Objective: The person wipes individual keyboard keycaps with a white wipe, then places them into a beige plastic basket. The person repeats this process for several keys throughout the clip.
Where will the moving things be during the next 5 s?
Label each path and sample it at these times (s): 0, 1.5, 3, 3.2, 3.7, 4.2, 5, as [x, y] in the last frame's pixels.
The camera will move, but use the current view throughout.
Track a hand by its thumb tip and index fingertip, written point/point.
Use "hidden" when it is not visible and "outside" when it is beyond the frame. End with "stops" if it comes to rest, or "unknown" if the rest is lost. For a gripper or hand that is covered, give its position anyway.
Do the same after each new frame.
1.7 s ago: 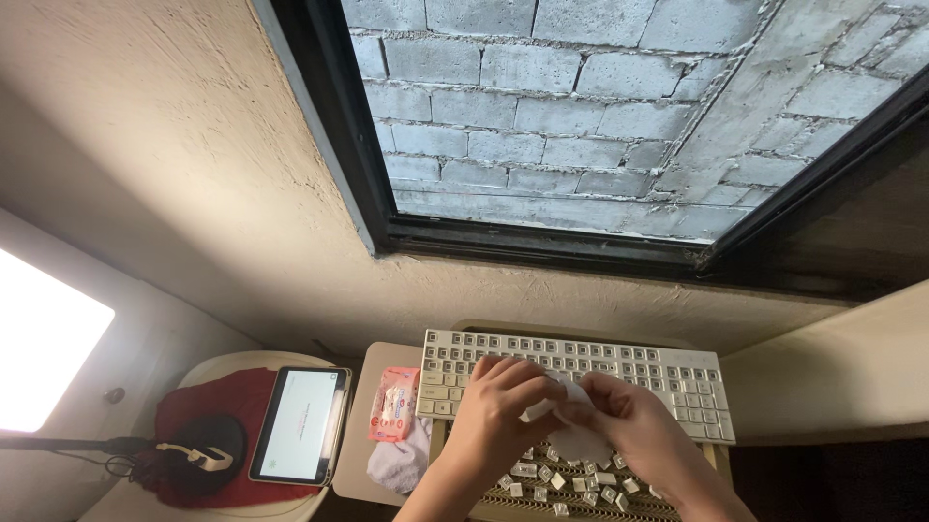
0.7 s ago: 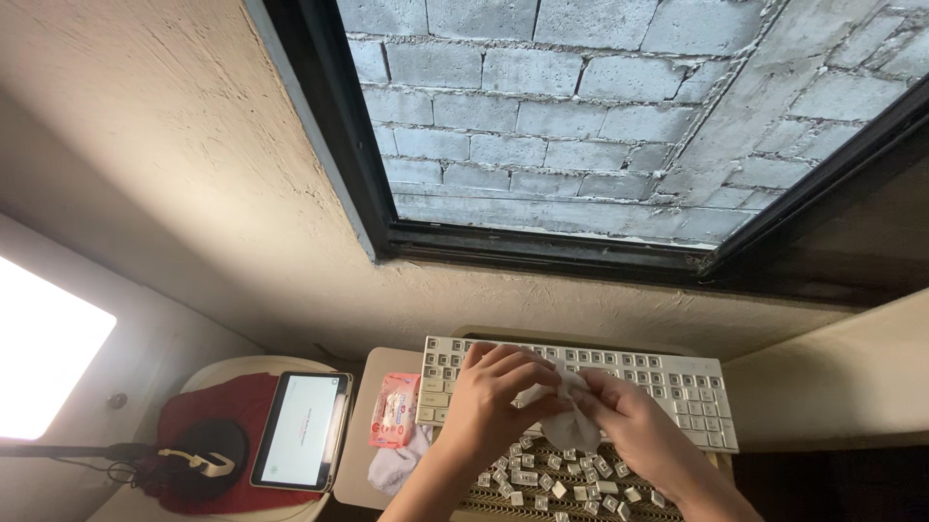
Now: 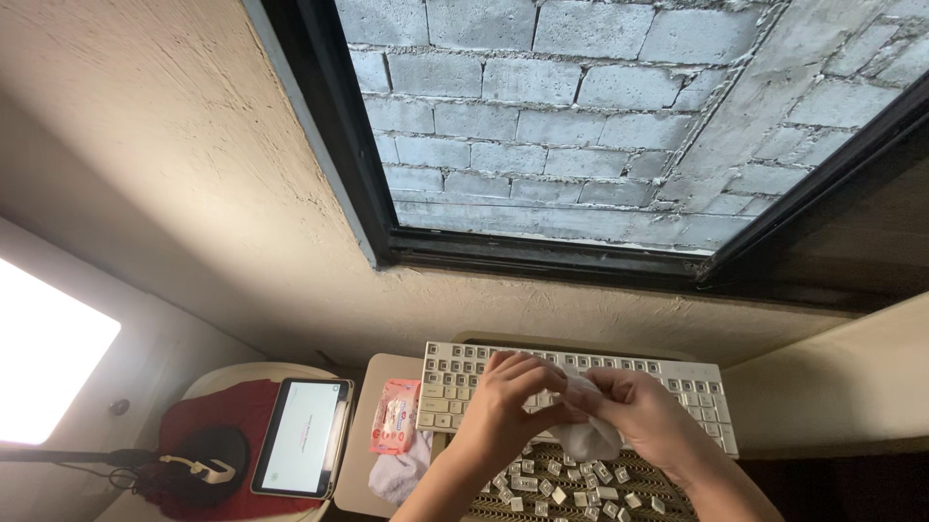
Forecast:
white wipe: [584, 421] [586, 384] [587, 411] [596, 417] [610, 423] [617, 424] [598, 419]
left hand: [577, 418]/[563, 392] [570, 392]/[553, 365] [569, 419]/[574, 394] [579, 419]/[577, 399] [598, 435]/[594, 405] [610, 436]/[605, 406] [594, 437]/[582, 411]
right hand: [574, 390]/[567, 411] [604, 360]/[577, 376] [585, 404]/[573, 398] [597, 406]/[578, 403] [605, 410]/[589, 413] [614, 409]/[594, 416] [593, 406]/[575, 412]

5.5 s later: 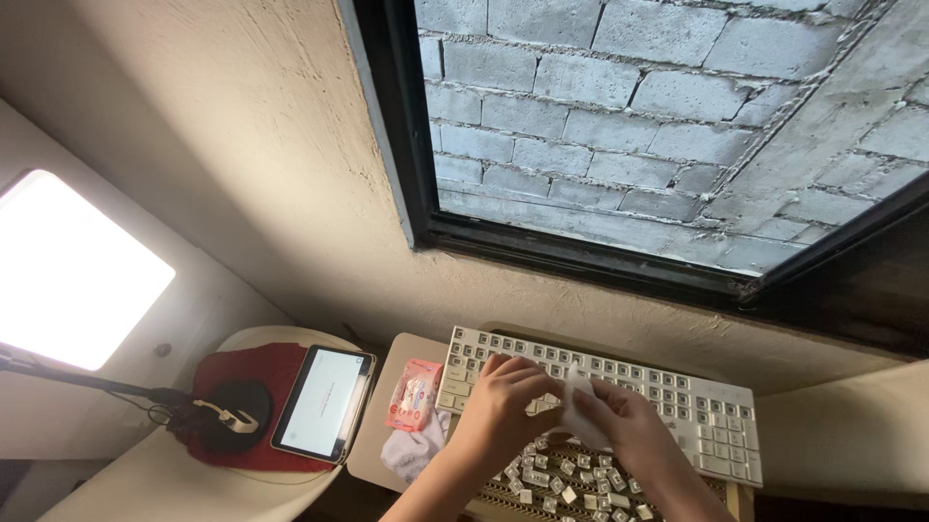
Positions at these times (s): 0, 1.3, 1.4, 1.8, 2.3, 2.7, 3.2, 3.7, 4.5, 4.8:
white wipe: [581, 410] [534, 414] [536, 412] [538, 421] [561, 429] [583, 434] [619, 447] [635, 458] [605, 449] [587, 438]
white keycap: hidden hidden hidden hidden [539, 412] [563, 421] hidden hidden hidden hidden
left hand: [566, 418]/[559, 390] [508, 410]/[509, 385] [507, 410]/[508, 382] [512, 416]/[511, 389] [541, 431]/[540, 404] [571, 442]/[564, 417] [613, 461]/[602, 438] [631, 480]/[612, 454] [600, 468]/[578, 440] [574, 456]/[555, 429]
right hand: [579, 392]/[561, 402] [536, 395]/[525, 408] [539, 397]/[529, 405] [544, 408]/[533, 413] [557, 413]/[544, 417] [589, 414]/[563, 420] [622, 435]/[597, 446] [634, 436]/[607, 454] [596, 434]/[576, 436] [577, 430]/[559, 432]

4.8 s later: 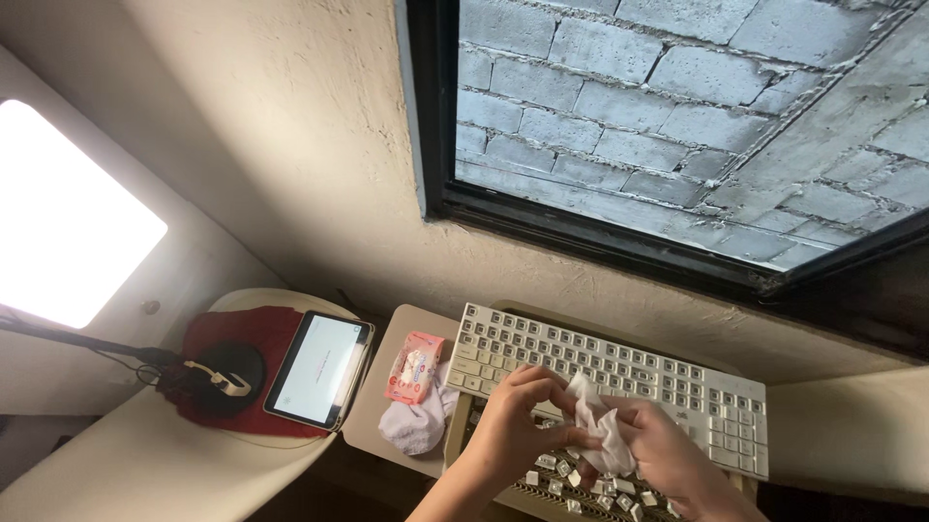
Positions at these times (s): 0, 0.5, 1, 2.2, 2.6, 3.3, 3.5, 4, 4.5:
white wipe: [599, 426] [547, 391] [541, 389] [630, 451] [685, 472] [698, 469] [696, 466] [662, 464] [659, 468]
white keycap: hidden [529, 378] hidden hidden hidden hidden hidden hidden [627, 460]
left hand: [590, 447]/[570, 418] [527, 392]/[530, 389] [528, 391]/[524, 383] [615, 449]/[623, 425] [656, 456]/[668, 447] [677, 470]/[681, 441] [670, 471]/[676, 444] [641, 458]/[640, 446] [633, 477]/[623, 450]
right hand: [591, 418]/[569, 419] [551, 393]/[536, 376] [553, 395]/[539, 373] [633, 431]/[612, 433] [685, 447]/[641, 445] [682, 443]/[651, 449] [673, 441]/[646, 452] [645, 457]/[622, 449] [644, 461]/[620, 450]

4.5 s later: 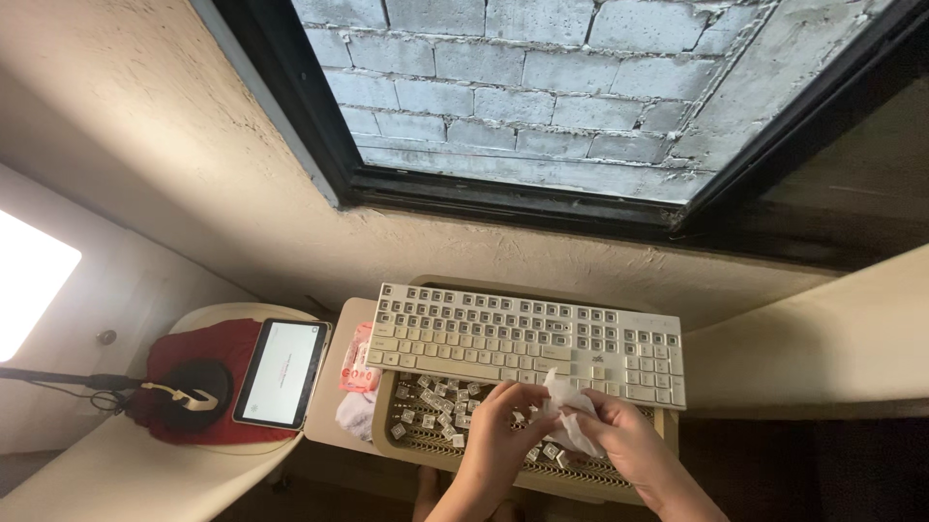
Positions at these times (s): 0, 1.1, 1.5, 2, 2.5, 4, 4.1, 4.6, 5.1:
white wipe: [570, 412] [592, 355] stops
white keycap: [549, 410] [523, 402] [509, 400] [482, 389] [468, 380] [472, 381] stops
thin metal pick tool: hidden hidden hidden [528, 384] [508, 382] [503, 388] stops
left hand: [555, 425]/[545, 401] [520, 402]/[533, 390] [495, 401]/[516, 388] [468, 389]/[494, 375] [457, 376]/[476, 374] stops
right hand: [574, 410]/[556, 404] [604, 443]/[617, 428] [611, 445]/[621, 444] [544, 395]/[542, 377] [507, 387]/[510, 389] [493, 395]/[488, 401] stops

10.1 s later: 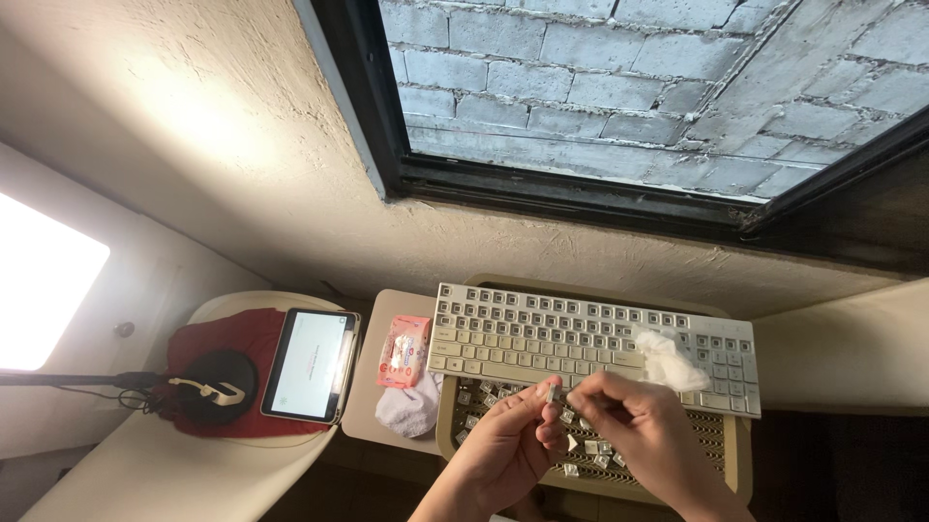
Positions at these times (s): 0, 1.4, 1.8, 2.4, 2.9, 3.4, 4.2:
white keycap: [556, 396] [557, 394] [557, 395] [558, 397] [573, 402] [611, 430] [622, 423]
thin metal pick tool: [584, 397] [586, 394] [586, 398] [588, 406] [601, 407] [645, 443] [701, 448]
left hand: [539, 384]/[557, 387] [542, 388]/[559, 386] [541, 385]/[557, 390] [542, 386]/[561, 389] [554, 393]/[573, 396] [596, 422]/[615, 422] [607, 420]/[622, 407]
right hand: [574, 408]/[567, 411] [576, 407]/[570, 411] [575, 411]/[572, 419] [577, 412]/[575, 422] [588, 419]/[583, 423] [634, 446]/[631, 449] [689, 450]/[690, 451]

